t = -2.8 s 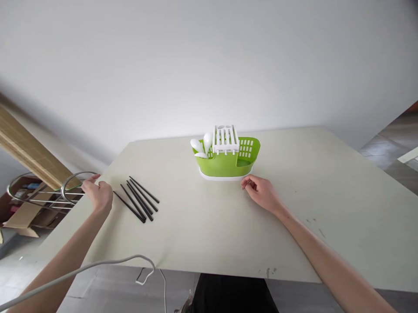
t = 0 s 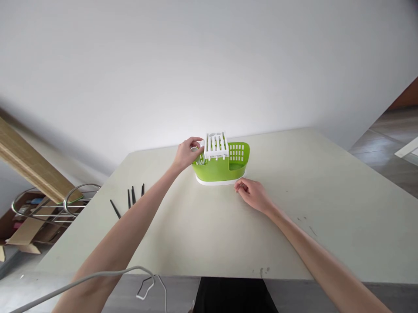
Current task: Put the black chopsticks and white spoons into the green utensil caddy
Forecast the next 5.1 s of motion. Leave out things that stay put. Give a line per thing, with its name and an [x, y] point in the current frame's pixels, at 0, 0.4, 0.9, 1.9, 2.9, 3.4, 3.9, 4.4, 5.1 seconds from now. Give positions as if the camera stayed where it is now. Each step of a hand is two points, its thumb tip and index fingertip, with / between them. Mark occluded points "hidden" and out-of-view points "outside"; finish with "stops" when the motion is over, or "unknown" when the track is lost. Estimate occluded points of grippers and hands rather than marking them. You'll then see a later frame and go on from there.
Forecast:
green utensil caddy: [218, 165] [218, 165] [218, 165] [218, 165] [218, 165] [218, 165] [221, 165] [204, 160] [160, 154]
bunch of white spoons: [197, 151] [198, 149] [186, 145] [158, 200] stops
left hand: [202, 148]/[203, 142] [203, 148]/[205, 140] [180, 130]/[179, 123] [165, 182]/[167, 177] [150, 168]/[149, 170] [178, 148]/[177, 140] [234, 156]/[227, 139] [205, 151]/[204, 136] [154, 149]/[155, 136]

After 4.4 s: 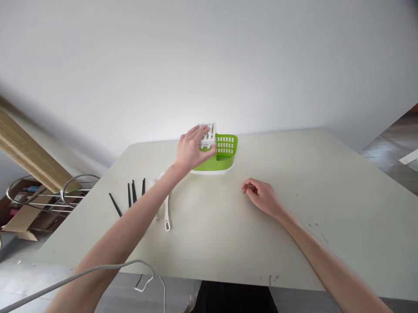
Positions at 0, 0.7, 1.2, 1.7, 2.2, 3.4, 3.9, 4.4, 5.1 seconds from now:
green utensil caddy: [210, 156] [163, 147] stops
bunch of black chopsticks: [133, 195] [133, 195] [133, 195] [133, 195] [133, 195] [133, 195] [133, 195] [133, 195] [140, 212]
left hand: [213, 146]/[213, 131] [157, 141]/[158, 128] [237, 189]/[232, 172] [247, 200]/[246, 183] [245, 203]/[246, 182] [241, 202]/[245, 181] [242, 202]/[246, 182] [204, 193]/[212, 180] [160, 186]/[154, 173]

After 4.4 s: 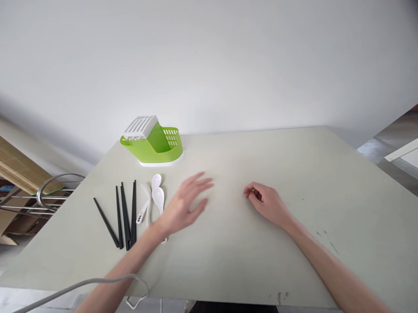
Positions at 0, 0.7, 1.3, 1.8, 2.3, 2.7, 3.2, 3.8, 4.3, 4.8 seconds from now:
bunch of black chopsticks: [125, 217] [128, 226] [117, 222] [98, 229] [93, 206] [174, 201] [210, 188] [210, 178] [213, 178] [215, 195]
left hand: [206, 200]/[215, 186] [154, 191]/[146, 176] [126, 218]/[105, 212] [104, 234]/[89, 241] [97, 217]/[92, 222] [185, 207]/[173, 214] [214, 176]/[211, 183] [208, 168]/[211, 170] [213, 171]/[216, 176] [227, 191]/[221, 200]
right hand: [252, 195]/[246, 196] [253, 194]/[247, 196] [253, 195]/[247, 196] [253, 195]/[247, 196] [253, 195]/[247, 196] [253, 195]/[247, 196] [253, 194]/[247, 195] [238, 254]/[243, 236] [232, 225]/[239, 227] [234, 211]/[243, 219]

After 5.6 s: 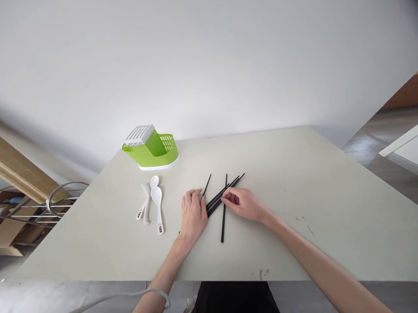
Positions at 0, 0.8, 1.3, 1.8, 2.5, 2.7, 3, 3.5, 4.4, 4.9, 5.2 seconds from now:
green utensil caddy: [151, 150] [151, 150] [151, 150] [151, 150] [151, 150] [151, 150] [151, 150] [151, 150] [187, 150] [227, 151] [227, 151]
bunch of white spoons: [152, 203] [152, 203] [141, 204] [148, 192] [253, 192] [255, 193] [260, 198] [256, 212] stops
left hand: [204, 199]/[205, 194] [158, 203]/[134, 195] [145, 212]/[145, 208] [151, 200]/[155, 203] [242, 203]/[246, 198] [244, 205]/[246, 200] [254, 209]/[254, 203] [264, 207]/[242, 203] [187, 127]/[186, 130] [229, 122]/[228, 119] [184, 151]/[187, 156]
right hand: [222, 200]/[224, 203] [230, 187]/[235, 197] [238, 199]/[243, 210] [265, 212]/[269, 224] [279, 201]/[276, 206] [277, 203]/[274, 206] [273, 204]/[273, 206] [273, 205]/[273, 209] [273, 209]/[274, 210] [275, 205]/[275, 208] [276, 204]/[275, 207]

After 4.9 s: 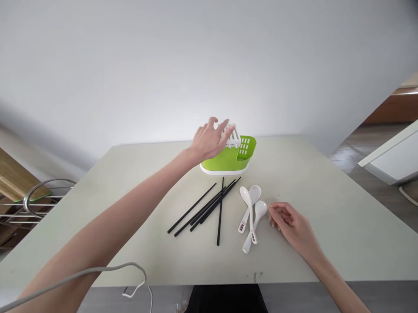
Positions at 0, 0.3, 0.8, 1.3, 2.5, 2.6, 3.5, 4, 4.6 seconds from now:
left hand: [232, 126]/[229, 123] [183, 153]/[186, 158] [178, 179]/[171, 190] [177, 178]/[169, 190] [184, 187]/[175, 195] [185, 188]/[176, 195] [189, 192]/[181, 199] [200, 206]/[196, 198] [199, 207]/[197, 198]
right hand: [271, 209]/[270, 211] [272, 208]/[271, 211] [268, 210]/[288, 224] stops

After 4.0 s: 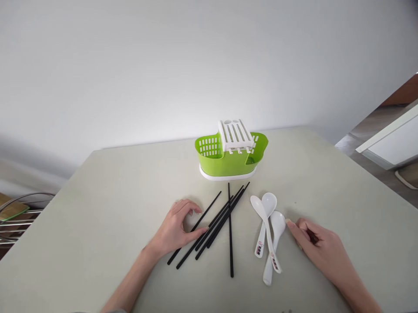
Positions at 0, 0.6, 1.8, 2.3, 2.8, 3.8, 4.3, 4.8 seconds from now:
pair of black chopsticks: [197, 230] [197, 230] [197, 227] [191, 205] [192, 205] [178, 201] [139, 185] [149, 187]
left hand: [206, 227]/[200, 216] [206, 228]/[201, 217] [196, 227]/[202, 214] [183, 212]/[187, 206] [183, 209]/[183, 206] [176, 203]/[178, 202] [143, 193]/[145, 190] [158, 199]/[156, 196]

